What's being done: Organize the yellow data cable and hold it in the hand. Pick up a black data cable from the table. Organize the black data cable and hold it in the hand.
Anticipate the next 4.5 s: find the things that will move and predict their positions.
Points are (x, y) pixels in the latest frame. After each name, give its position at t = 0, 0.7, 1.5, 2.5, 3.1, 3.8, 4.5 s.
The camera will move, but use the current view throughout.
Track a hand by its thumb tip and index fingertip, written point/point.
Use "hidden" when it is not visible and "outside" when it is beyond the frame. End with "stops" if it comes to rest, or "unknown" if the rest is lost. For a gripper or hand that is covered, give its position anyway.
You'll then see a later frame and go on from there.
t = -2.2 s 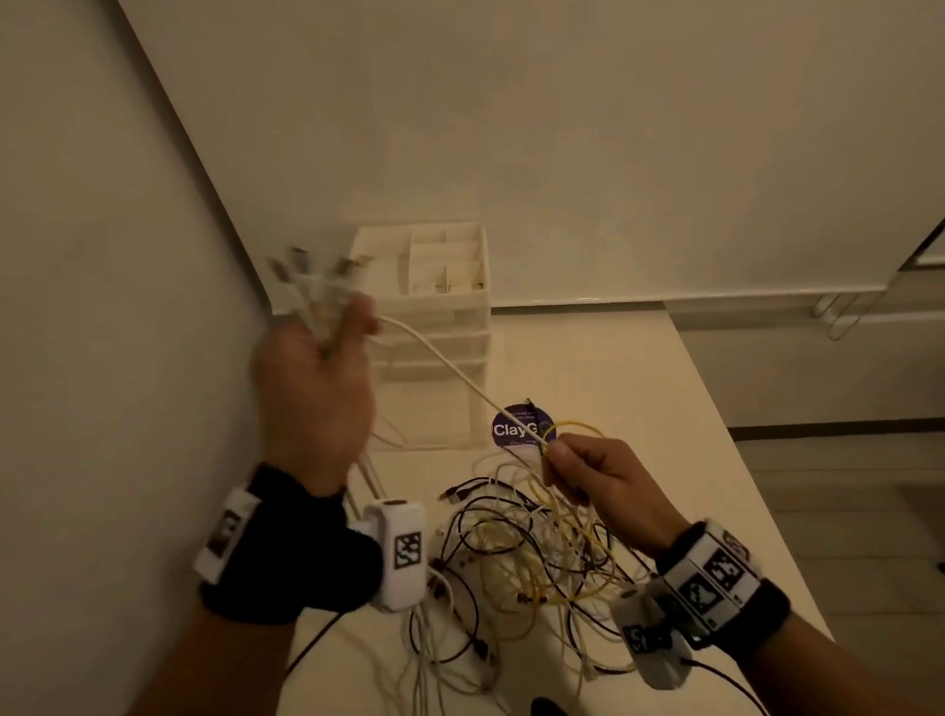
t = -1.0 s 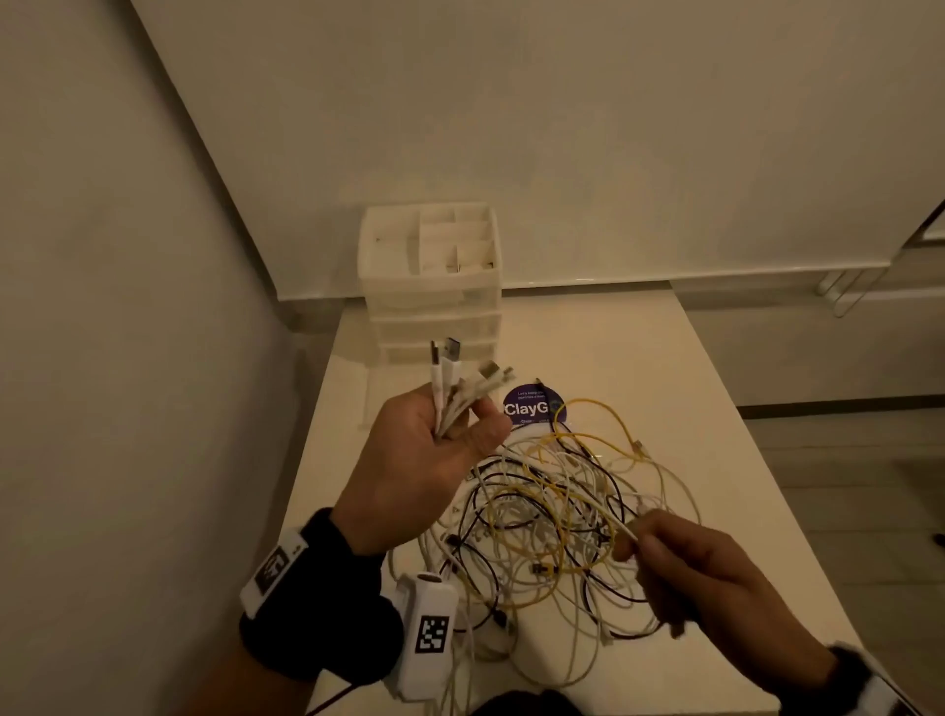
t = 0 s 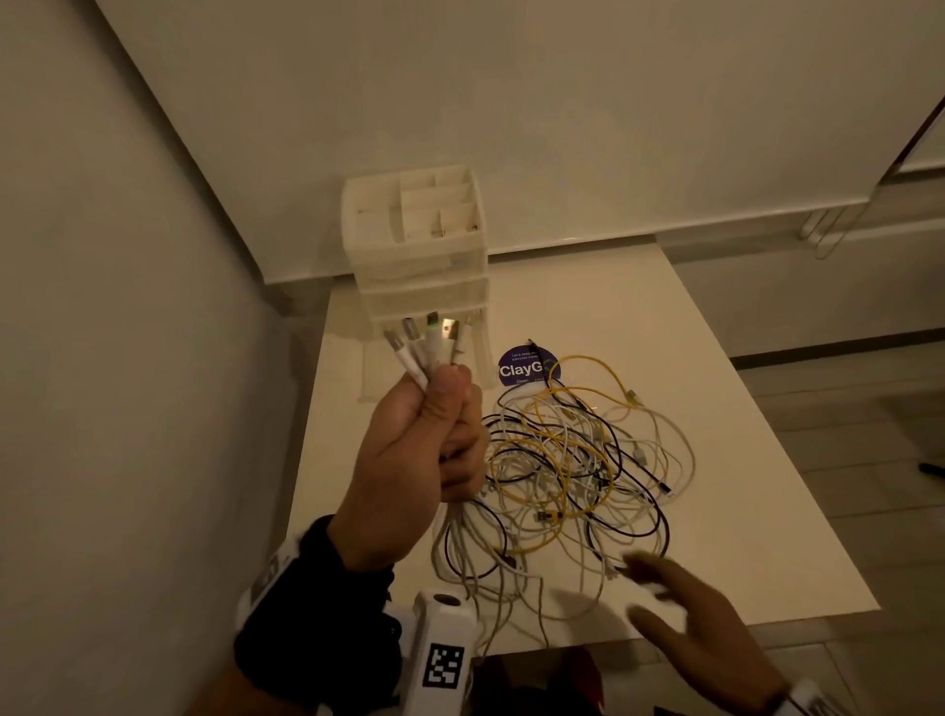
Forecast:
bundle of data cables: hidden (336, 350) (398, 340) (512, 294) (386, 253) (535, 307) (407, 262)
yellow data cable with yellow plug: (569, 428) (569, 428) (569, 428) (531, 397) (497, 393) (565, 393) (537, 368)

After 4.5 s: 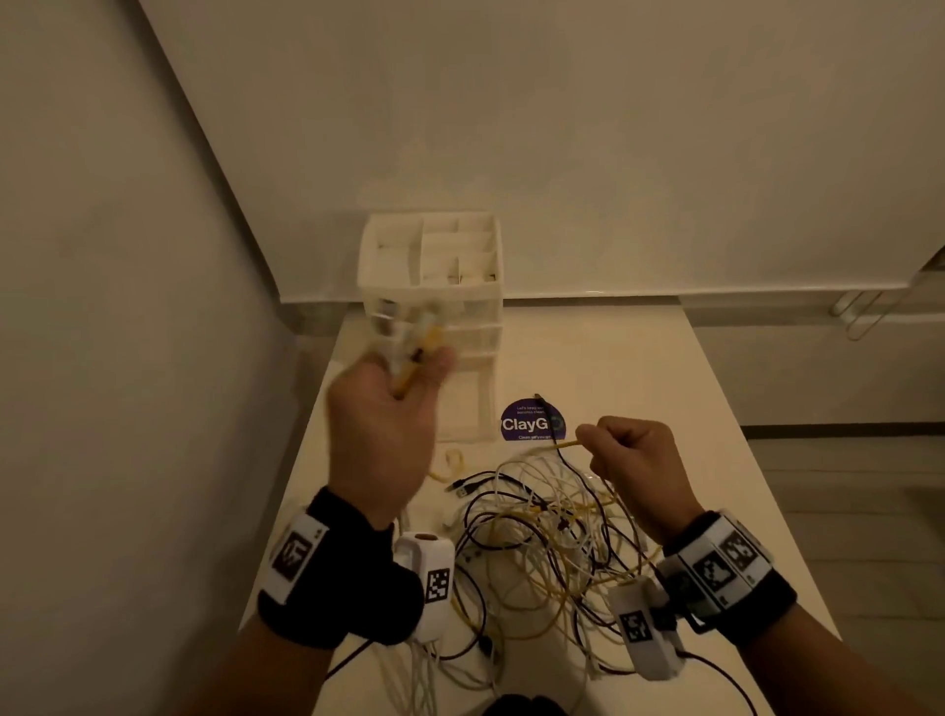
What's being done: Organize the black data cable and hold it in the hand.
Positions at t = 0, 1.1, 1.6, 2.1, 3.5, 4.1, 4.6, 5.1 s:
bundle of data cables: (405, 348) (306, 334) (278, 395) (286, 449) (276, 405) (223, 477) (285, 458) (379, 415)
yellow data cable with yellow plug: (539, 447) (461, 406) (431, 578) (372, 649) (361, 623) (307, 658) (333, 631) (412, 582)
yellow data cable with black plug: hidden (547, 589) (547, 589) (547, 589) (547, 589) (549, 576) (548, 576) (520, 481)
left hand: (451, 346)/(448, 372) (354, 322)/(363, 361) (332, 406)/(301, 455) (305, 456)/(296, 518) (225, 444)/(251, 496) (203, 466)/(252, 502) (293, 458)/(308, 499) (394, 406)/(399, 451)
right hand: (578, 426)/(614, 468) (586, 510)/(604, 550) outside outside/(542, 662) outside (459, 619)/(460, 598) (471, 576)/(485, 589) (516, 438)/(517, 446)

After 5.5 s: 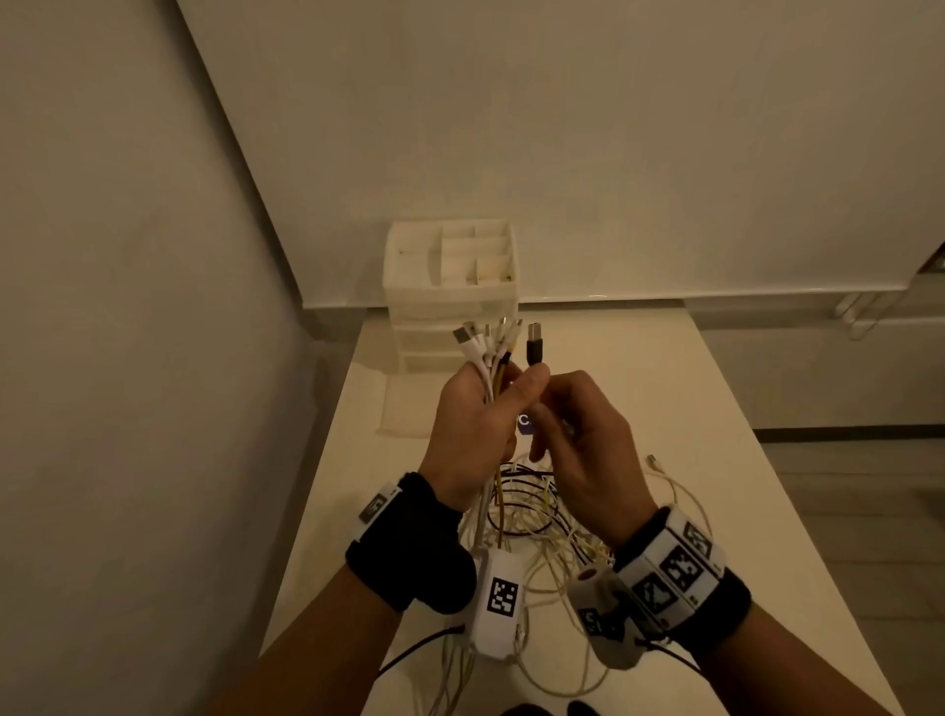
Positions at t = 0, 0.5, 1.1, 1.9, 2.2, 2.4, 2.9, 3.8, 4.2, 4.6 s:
bundle of data cables: (490, 362) (411, 269) (540, 376) (394, 317) (531, 366) (520, 348) (409, 320) (469, 365) (381, 356) (370, 376)
yellow data cable with yellow plug: (499, 509) (476, 404) (556, 379) (435, 459) (555, 362) (542, 344) (443, 458) (458, 490) (415, 516) (415, 545)
yellow data cable with black plug: (540, 443) (504, 369) (552, 443) (542, 399) (572, 419) (562, 375) (516, 425) (556, 426) (551, 533) (481, 547)
left hand: (538, 369)/(523, 388) (422, 251)/(453, 287) (579, 383)/(557, 397) (434, 314)/(426, 323) (560, 370)/(549, 392) (541, 352)/(538, 374) (442, 312)/(444, 340) (491, 370)/(493, 389) (396, 364)/(379, 402) (384, 384)/(381, 425)
right hand: (532, 403)/(535, 403) (541, 427)/(537, 438) (565, 387)/(569, 412) (575, 416)/(603, 448) (565, 378)/(595, 408) (577, 377)/(586, 411) (582, 422)/(584, 450) (618, 495)/(609, 522) unknown

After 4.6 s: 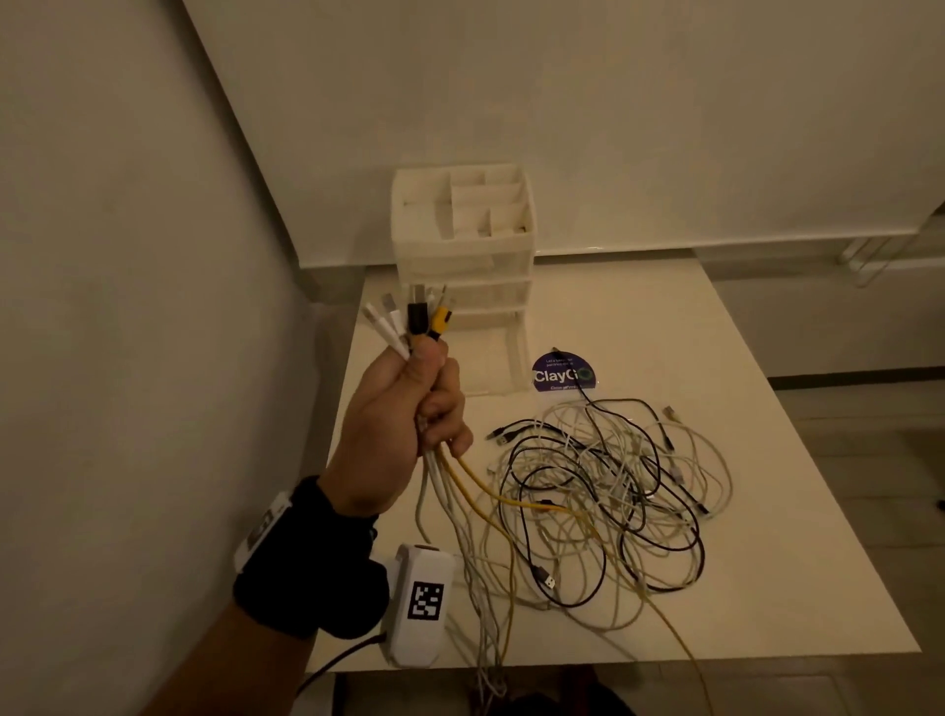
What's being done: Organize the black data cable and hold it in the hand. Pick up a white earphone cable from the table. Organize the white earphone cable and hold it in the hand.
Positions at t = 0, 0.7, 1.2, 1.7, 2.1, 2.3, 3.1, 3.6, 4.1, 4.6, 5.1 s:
bundle of data cables: (416, 334) (410, 355) (391, 332) (419, 356) (441, 346) (458, 355) (567, 340) (406, 240) (571, 375) (553, 356) (357, 309)
yellow data cable with yellow plug: (480, 512) (462, 532) (455, 515) (472, 534) (502, 513) (510, 511) (579, 478) (499, 419) (559, 394) (498, 488) (407, 447)
yellow data cable with black plug: (569, 514) (468, 535) (461, 518) (481, 541) (512, 522) (519, 520) (587, 481) (508, 432) (532, 393) (550, 364) (412, 454)
black data cable: (591, 509) (591, 509) (591, 509) (591, 509) (580, 522) (600, 540) (602, 424) (536, 410) (572, 449) (598, 389) (495, 346)
left hand: (433, 342)/(431, 387) (422, 361)/(443, 402) (408, 346)/(427, 382) (428, 360)/(443, 396) (449, 351)/(466, 375) (473, 358)/(476, 384) (582, 342)/(590, 375) (422, 241)/(445, 273) (608, 399)/(593, 400) (585, 365)/(571, 375) (381, 295)/(385, 333)

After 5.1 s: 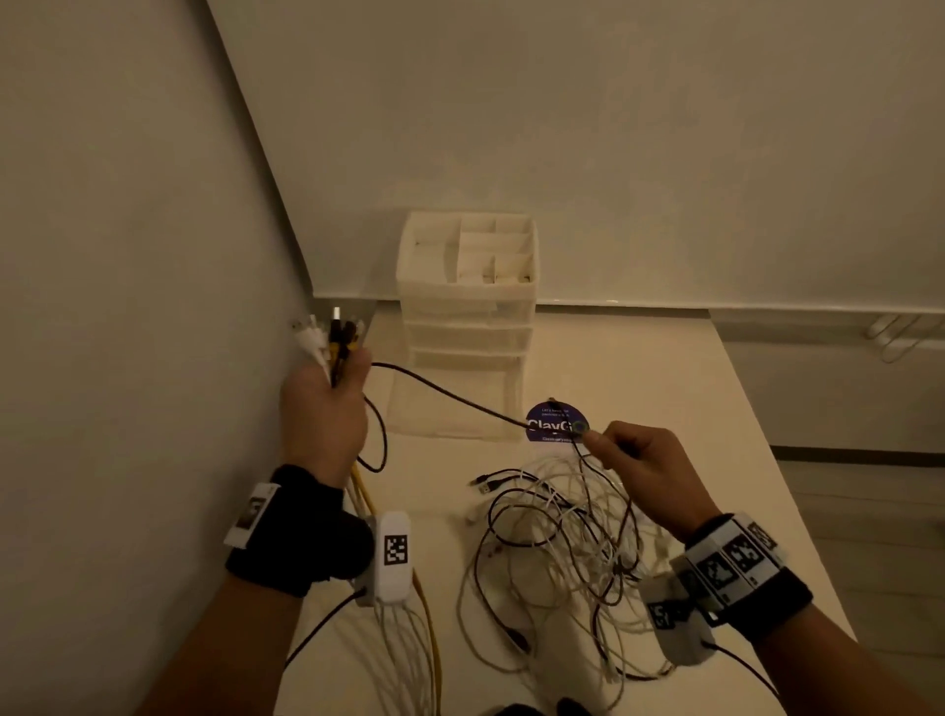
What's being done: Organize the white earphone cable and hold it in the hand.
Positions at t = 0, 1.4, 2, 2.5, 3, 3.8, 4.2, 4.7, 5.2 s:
bundle of data cables: (332, 351) (443, 361) (469, 381) (385, 372) (424, 400) (372, 403) (396, 400) (344, 379) (361, 362)
yellow data cable with yellow plug: (363, 495) (424, 513) (431, 527) (377, 555) (423, 609) (405, 629) (406, 617) (364, 561) (386, 510)
yellow data cable with black plug: (368, 502) (440, 371) (466, 384) (383, 564) (428, 623) (410, 639) (410, 626) (369, 569) (391, 517)
black data cable: (465, 400) (511, 429) (552, 439) (570, 521) (534, 676) (390, 670) (396, 636) (352, 590) (384, 517)
black data cable: (546, 505) (546, 505) (546, 505) (546, 505) (546, 505) (546, 505) (546, 505) (546, 505) (513, 487)
left hand: (357, 340)/(358, 377) (473, 362)/(456, 372) (490, 383)/(483, 396) (403, 374)/(380, 424) (439, 403)/(436, 452) (358, 432)/(372, 473) (374, 426)/(388, 466) (354, 378)/(367, 420) (365, 361)/(377, 397)
right hand: (588, 433)/(611, 470) (578, 417)/(617, 449) (596, 483)/(589, 520) unknown

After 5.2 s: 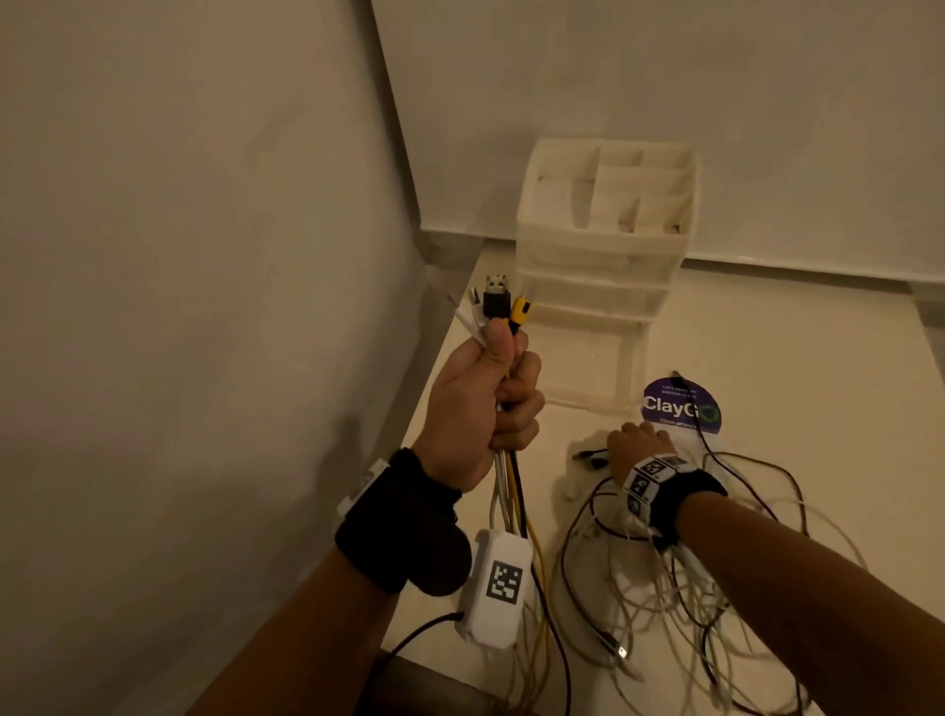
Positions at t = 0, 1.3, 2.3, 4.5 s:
bundle of data cables: (495, 322) (723, 299) (778, 338) (642, 393)
yellow data cable with yellow plug: (511, 502) (699, 516) hidden (590, 637)
yellow data cable with black plug: (517, 511) (702, 526) hidden (596, 651)
black data cable: (526, 531) (728, 523) (685, 528) (609, 714)
black data cable: (620, 465) (743, 414) (833, 391) (645, 680)
left hand: (500, 321)/(509, 366) (749, 298)/(750, 364) (818, 358)/(831, 340) (652, 405)/(645, 457)
right hand: (619, 456)/(617, 445) (746, 418)/(755, 422) (879, 396)/(854, 448) outside

